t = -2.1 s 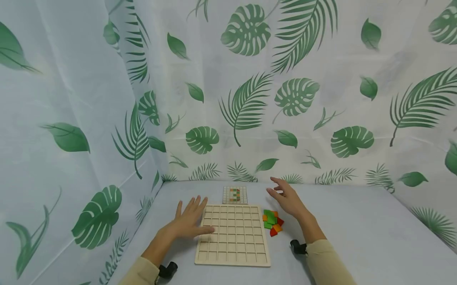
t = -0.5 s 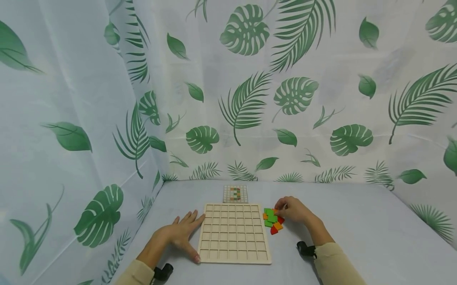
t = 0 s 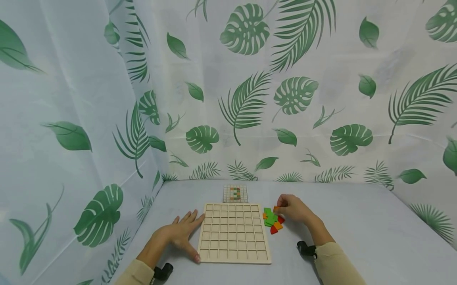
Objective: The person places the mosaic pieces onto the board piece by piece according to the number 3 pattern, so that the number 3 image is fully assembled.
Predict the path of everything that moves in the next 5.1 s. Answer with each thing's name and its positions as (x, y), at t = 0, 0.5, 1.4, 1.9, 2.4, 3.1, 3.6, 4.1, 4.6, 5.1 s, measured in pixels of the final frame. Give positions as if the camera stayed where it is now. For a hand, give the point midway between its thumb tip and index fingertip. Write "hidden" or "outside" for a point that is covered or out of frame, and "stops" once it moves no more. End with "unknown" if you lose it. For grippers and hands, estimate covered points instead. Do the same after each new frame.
orange square tile: (276, 209) (280, 198) (270, 190) (257, 191) (245, 193) (227, 198) (224, 211) stops
right hand: (284, 208) (288, 198) (276, 190) (264, 190) (253, 192) (234, 198) (232, 209) (231, 212) stops

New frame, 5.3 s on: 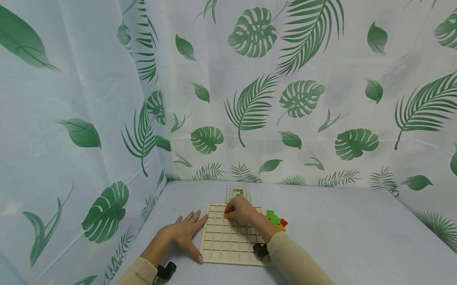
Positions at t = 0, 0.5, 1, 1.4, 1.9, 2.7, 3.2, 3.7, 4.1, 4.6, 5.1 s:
green square tile: (274, 217) (274, 217) hidden hidden hidden hidden (271, 215) (272, 215) (271, 215) (270, 213) (266, 208)
right hand: (233, 214) (233, 208) (243, 198) (255, 197) (266, 199) (274, 211) (276, 214) (277, 215) (277, 216) (277, 216) (272, 207)

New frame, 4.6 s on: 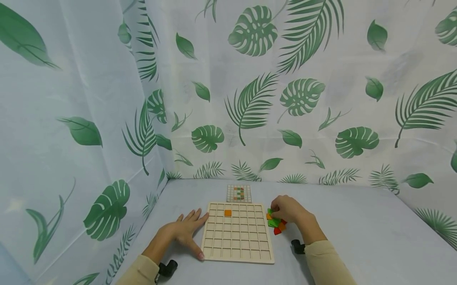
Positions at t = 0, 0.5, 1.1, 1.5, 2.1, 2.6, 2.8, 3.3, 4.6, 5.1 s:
green square tile: (271, 211) (267, 206) (253, 200) (248, 201) (241, 202) (236, 203) (235, 206) (235, 212) stops
right hand: (278, 214) (273, 205) (260, 201) (254, 203) (247, 205) (242, 207) (242, 210) (243, 213) stops

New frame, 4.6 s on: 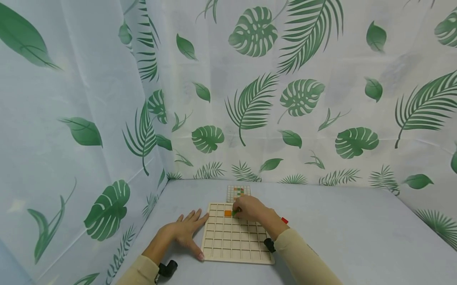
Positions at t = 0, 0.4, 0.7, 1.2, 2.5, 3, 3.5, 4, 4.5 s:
right hand: (241, 215) (242, 215) (243, 210) (252, 198) (276, 204) (283, 211) (287, 217) (290, 221) (292, 221)

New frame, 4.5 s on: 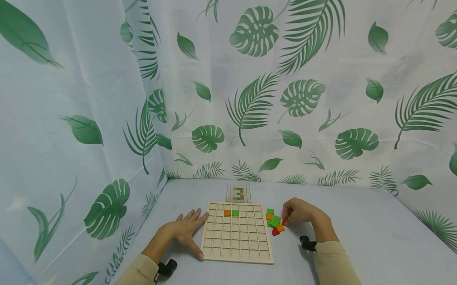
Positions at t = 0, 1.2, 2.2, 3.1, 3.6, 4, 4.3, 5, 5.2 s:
red quarter-circle tile: (285, 221) (278, 202) (255, 194) (244, 197) (243, 204) (243, 210) stops
right hand: (292, 221) (281, 204) (259, 192) (249, 195) (248, 202) (249, 208) (248, 210) stops

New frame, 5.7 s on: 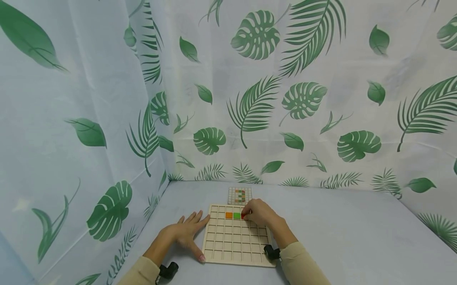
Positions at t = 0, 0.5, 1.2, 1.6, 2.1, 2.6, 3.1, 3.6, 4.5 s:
right hand: (250, 216) (250, 215) (259, 206) (265, 205) (272, 206) (275, 209) (276, 212) stops

